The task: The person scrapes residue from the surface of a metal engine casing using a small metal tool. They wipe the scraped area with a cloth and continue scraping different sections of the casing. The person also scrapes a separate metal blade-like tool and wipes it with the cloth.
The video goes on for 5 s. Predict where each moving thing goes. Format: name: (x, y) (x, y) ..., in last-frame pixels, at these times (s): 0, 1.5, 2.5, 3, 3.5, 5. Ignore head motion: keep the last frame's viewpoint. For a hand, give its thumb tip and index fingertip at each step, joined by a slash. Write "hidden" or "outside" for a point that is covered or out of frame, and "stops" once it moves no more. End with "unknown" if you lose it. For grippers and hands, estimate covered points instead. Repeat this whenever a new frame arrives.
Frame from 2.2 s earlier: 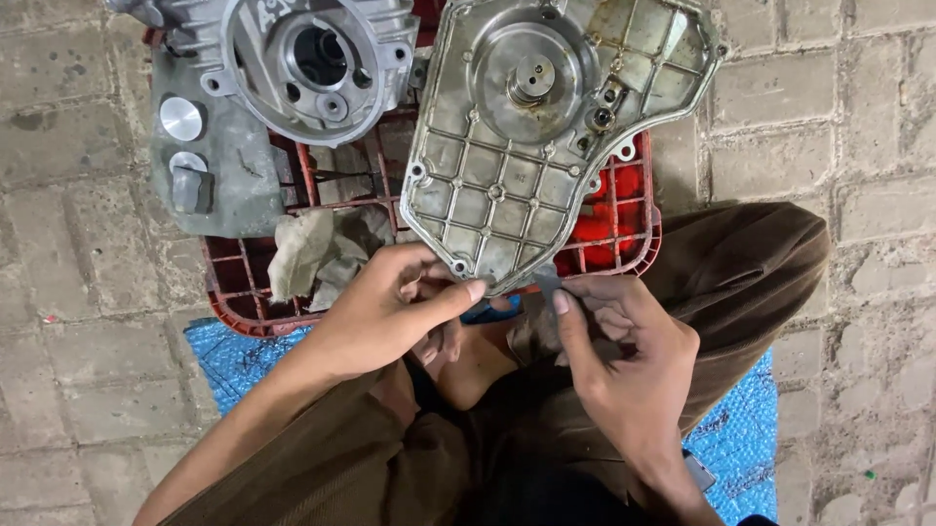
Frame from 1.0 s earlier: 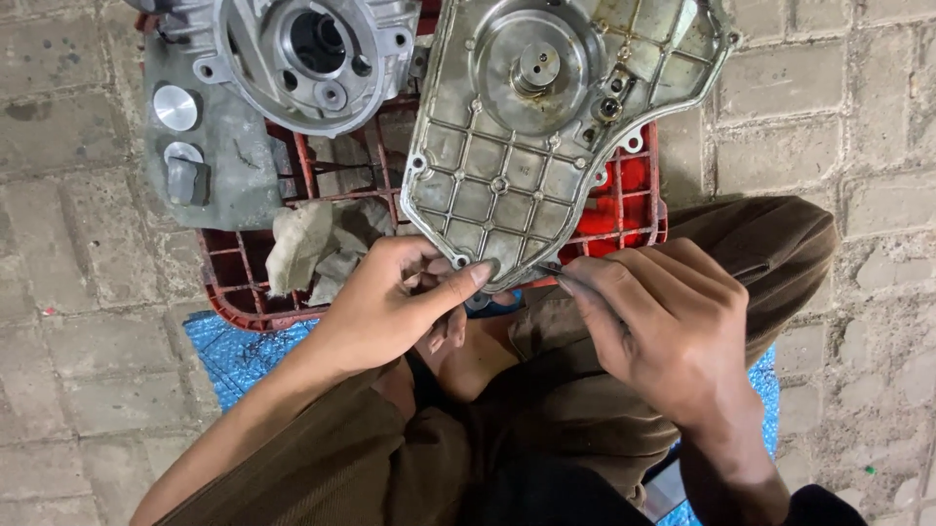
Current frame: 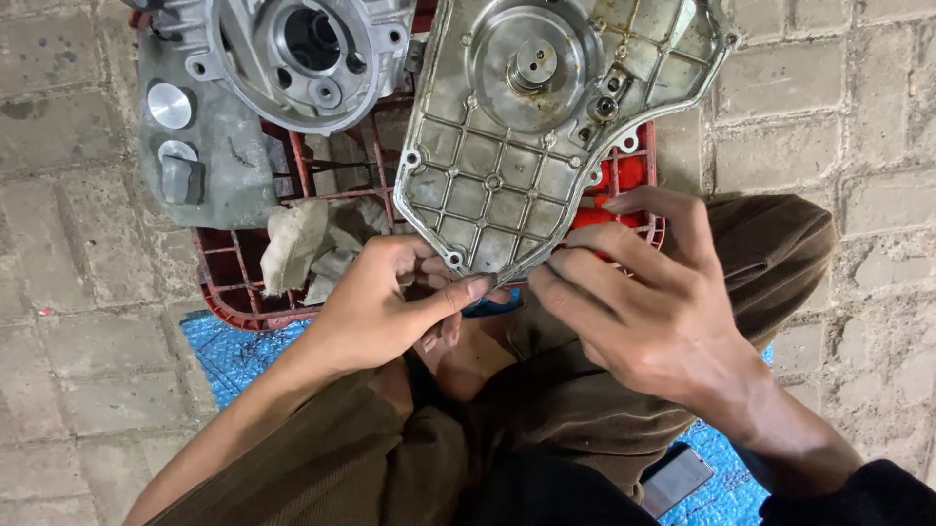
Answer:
right hand: (566, 277)/(535, 268) (571, 242)/(550, 254) (568, 251)/(550, 260) (535, 269)/(526, 270) (574, 302)/(581, 286) (549, 307)/(561, 295)

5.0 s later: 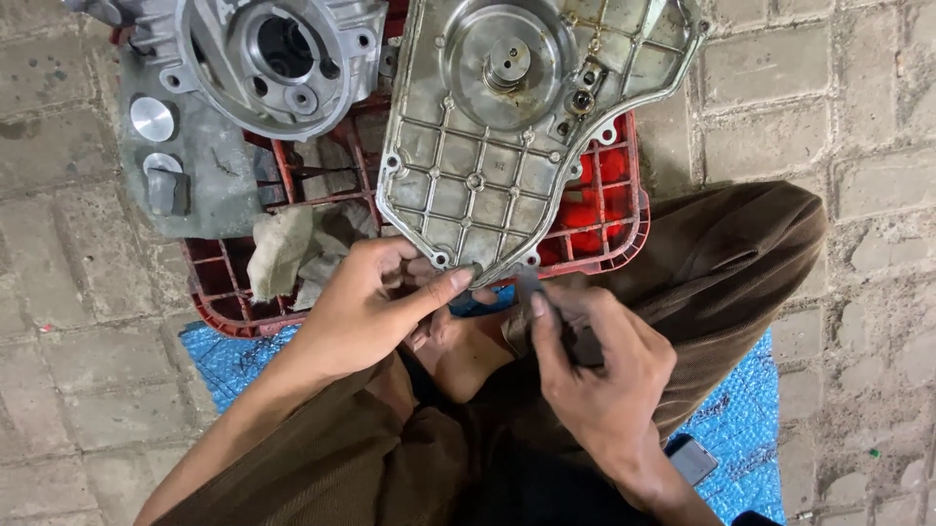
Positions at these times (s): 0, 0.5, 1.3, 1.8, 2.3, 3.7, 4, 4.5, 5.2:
small metal scraper blade: (529, 286) (542, 282) (521, 285) (521, 281) (528, 276) (511, 269) (502, 269) (500, 271) (494, 283)
left hand: (467, 285)/(446, 311) (467, 284)/(446, 314) (464, 285)/(445, 308) (466, 285)/(439, 309) (464, 287)/(455, 299) (469, 293)/(466, 267) (469, 291)/(471, 260) (473, 291)/(470, 263) (473, 294)/(455, 277)
right hand: (538, 305)/(549, 292) (543, 299)/(561, 293) (527, 303)/(535, 291) (531, 300)/(537, 276) (540, 291)/(549, 271) (517, 276)/(530, 265) (516, 277)/(521, 264) (519, 279)/(521, 267) (515, 294)/(515, 278)

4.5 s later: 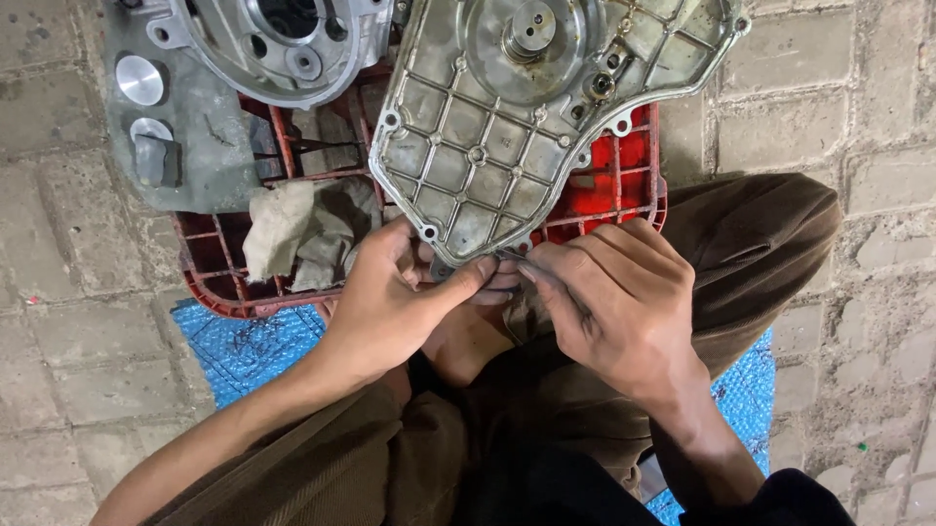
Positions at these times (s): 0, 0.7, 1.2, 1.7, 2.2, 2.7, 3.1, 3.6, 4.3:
small metal scraper blade: (515, 259) (508, 272) (532, 268) (514, 256) (512, 259) (514, 270) (514, 274) (516, 258) (509, 274)
left hand: (485, 279)/(481, 249) (484, 282)/(465, 264) (466, 301)/(474, 248) (481, 278)/(473, 253) (484, 277)/(475, 253) (484, 279)/(470, 260) (480, 285)/(471, 256) (484, 284)/(470, 259) (482, 287)/(471, 265)
right hand: (534, 268)/(538, 255) (529, 284)/(531, 267) (545, 282)/(554, 263) (533, 259)/(534, 247) (526, 263)/(530, 254) (523, 272)/(532, 267) (536, 280)/(532, 273) (532, 258)/(535, 253) (529, 272)/(523, 270)

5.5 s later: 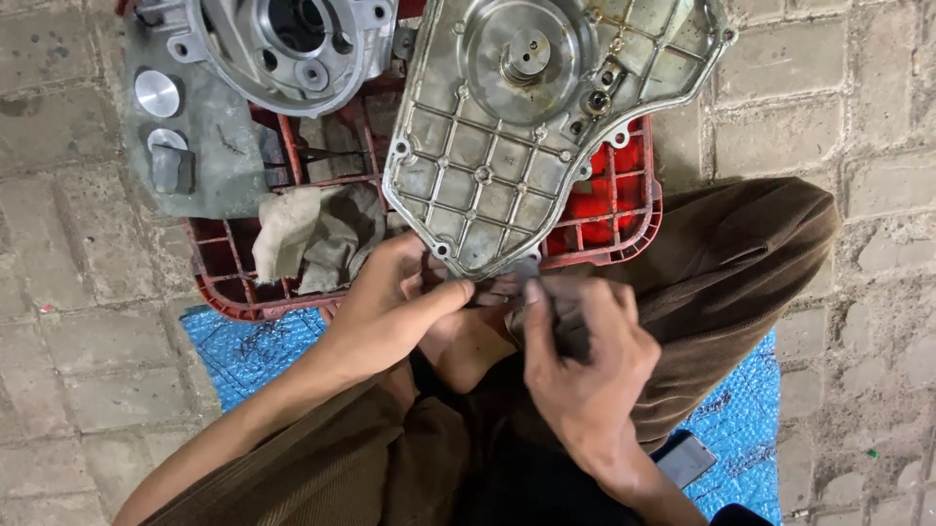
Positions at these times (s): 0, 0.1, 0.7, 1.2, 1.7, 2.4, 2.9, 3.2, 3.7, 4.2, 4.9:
ribbed metal engine cover: (526, 113) (522, 112) (525, 106) (522, 114) (508, 103) (524, 100) (521, 83) (507, 77) stops
small metal scraper blade: (528, 273) (520, 276) (498, 289) (613, 246) (488, 137) (451, 170) (447, 181) stops
left hand: (467, 295)/(471, 290) (462, 290)/(474, 283) (421, 283)/(439, 251) (410, 277)/(419, 256) (391, 258)/(395, 238) (378, 227)/(396, 214) (353, 202)/(342, 188) (322, 176)/(291, 167) (263, 144)/(231, 134) (249, 94)/(201, 54) (334, 204)/(319, 177)
right hand: (533, 288)/(543, 293) (525, 299)/(538, 288) (508, 312)/(516, 300) (608, 269)/(633, 246) (490, 158)/(511, 131) (473, 187)/(486, 161) (467, 197)/(472, 174) (465, 199)/(471, 179) (468, 196)/(476, 173) stops

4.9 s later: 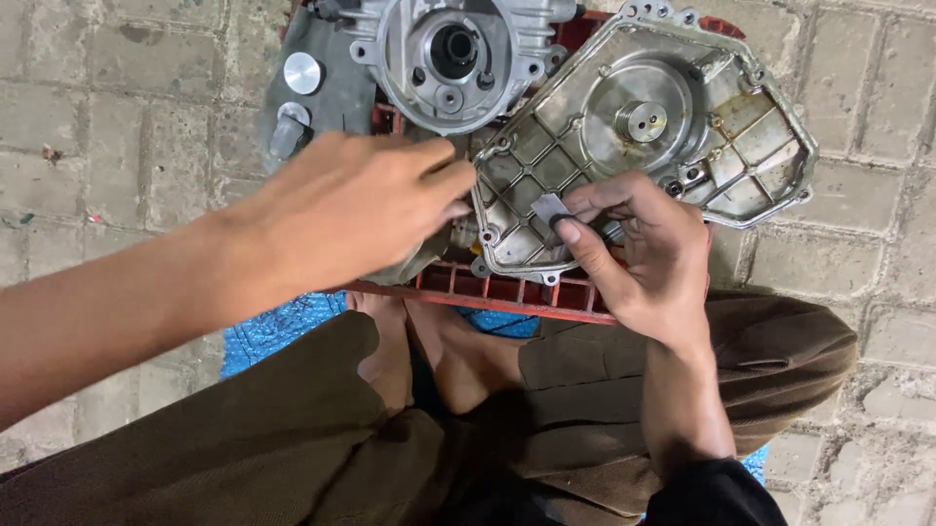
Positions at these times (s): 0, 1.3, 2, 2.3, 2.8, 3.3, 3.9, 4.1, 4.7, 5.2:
left hand: (445, 201)/(441, 174) (452, 169)/(426, 164) (483, 144)/(468, 143) (484, 116)/(481, 113) (494, 104)/(496, 95) (444, 151)/(464, 143) (438, 149)/(449, 153) (458, 137)/(458, 150) (472, 141)/(450, 140) (459, 135)/(453, 130)
right hand: (562, 227)/(579, 213) (560, 232)/(575, 215) (564, 233)/(580, 216) (562, 233)/(576, 218) (558, 229)/(577, 218) (559, 226)/(575, 218) (555, 223)/(569, 210) (553, 226)/(569, 218) (552, 230)/(568, 222) (549, 233)/(562, 224)

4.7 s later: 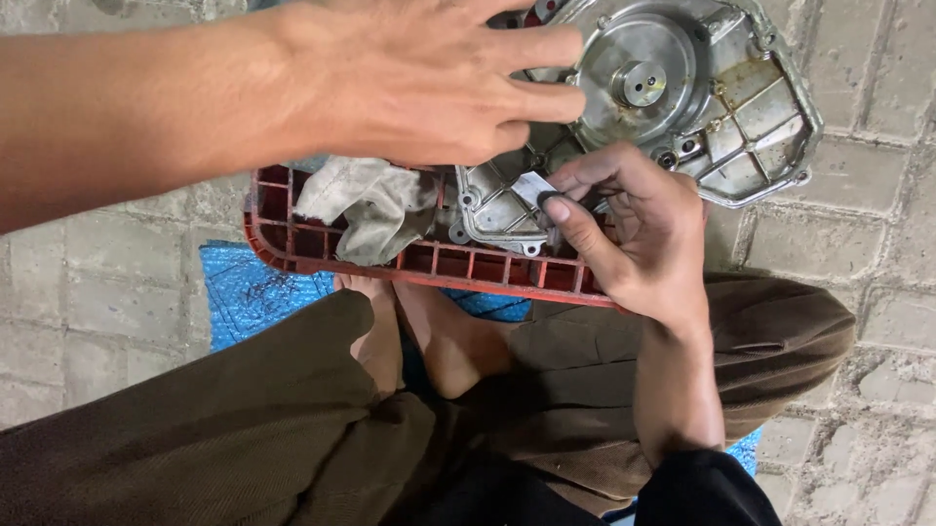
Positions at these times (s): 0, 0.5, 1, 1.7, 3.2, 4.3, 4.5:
thin metal pin: hidden hidden hidden (447, 177) (462, 207) stops
left hand: (468, 109)/(445, 107) (455, 101)/(448, 96) (583, 58)/(595, 32) (412, 186)/(423, 167) (445, 215)/(446, 210) stops

